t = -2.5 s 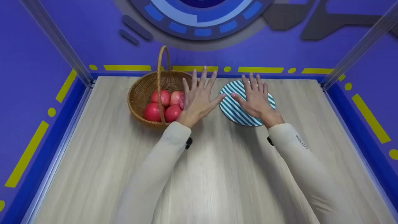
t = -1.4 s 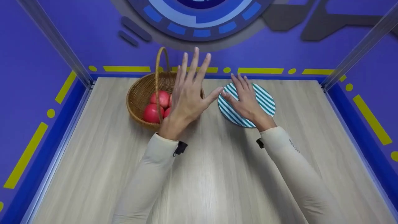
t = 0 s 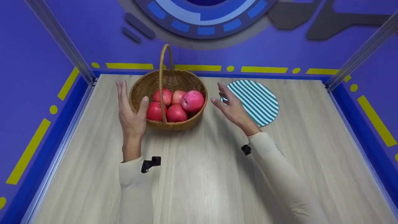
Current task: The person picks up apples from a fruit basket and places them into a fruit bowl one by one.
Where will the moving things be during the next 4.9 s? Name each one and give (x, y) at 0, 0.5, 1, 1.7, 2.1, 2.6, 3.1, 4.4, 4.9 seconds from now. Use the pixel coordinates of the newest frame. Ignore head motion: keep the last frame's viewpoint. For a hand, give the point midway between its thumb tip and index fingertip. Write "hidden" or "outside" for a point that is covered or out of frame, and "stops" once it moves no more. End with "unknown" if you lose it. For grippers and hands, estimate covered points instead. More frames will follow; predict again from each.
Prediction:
wicker basket with handle: (168, 99) (168, 99) (168, 99) (168, 99) (169, 99) (172, 99) (179, 98) (183, 98) (189, 99)
left hand: (137, 91) (138, 100) (136, 103) (139, 107) (140, 108) (143, 107) (151, 107) (155, 106) (161, 106)
right hand: (217, 93) (213, 97) (209, 97) (205, 98) (207, 100) (209, 101) (216, 100) (221, 101) (226, 101)

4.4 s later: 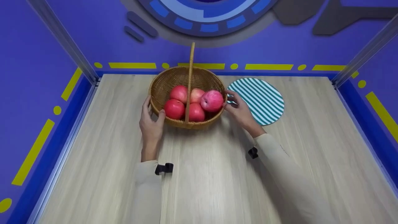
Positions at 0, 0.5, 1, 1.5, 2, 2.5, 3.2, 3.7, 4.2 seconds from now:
pink apple: (212, 101) (212, 101) (212, 101) (212, 101) (213, 88) (214, 88) (212, 81) (226, 68) (247, 65)
right hand: (226, 99) (231, 99) (231, 98) (227, 97) (217, 101) (216, 102) (217, 95) (230, 82) (249, 75)

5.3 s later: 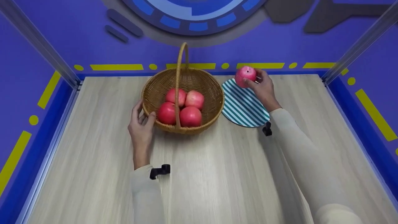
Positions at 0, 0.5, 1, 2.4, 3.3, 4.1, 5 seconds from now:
right hand: (250, 77) (251, 81) (251, 83) (253, 82) (252, 76) (233, 83) (205, 98)

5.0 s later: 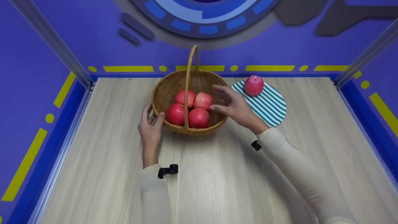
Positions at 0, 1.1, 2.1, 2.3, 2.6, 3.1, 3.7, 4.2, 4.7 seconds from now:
red apple: (198, 118) (198, 118) (199, 120) (199, 120) (200, 120) (200, 121) (199, 118) (200, 111) (208, 106)
right hand: (214, 100) (202, 115) (199, 122) (199, 123) (201, 121) (202, 122) (202, 117) (203, 110) (214, 104)

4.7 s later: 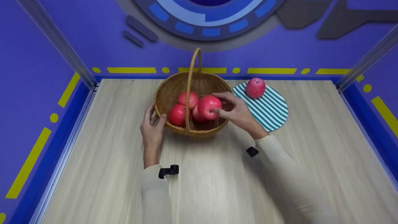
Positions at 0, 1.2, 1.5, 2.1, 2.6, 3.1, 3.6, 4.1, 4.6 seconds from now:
red apple: (210, 108) (228, 101) (231, 101) (233, 100) (237, 101) (237, 103) (247, 96) (251, 91) (245, 96)
right hand: (215, 105) (236, 98) (238, 98) (241, 97) (242, 96) (242, 101) (253, 92) (256, 88) (248, 93)

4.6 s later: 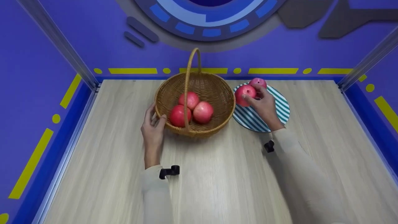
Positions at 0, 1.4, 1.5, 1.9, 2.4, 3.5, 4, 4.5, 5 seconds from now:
right hand: (249, 93) (245, 95) (245, 95) (245, 96) (247, 96) (234, 90) (225, 95) (214, 101) (208, 105)

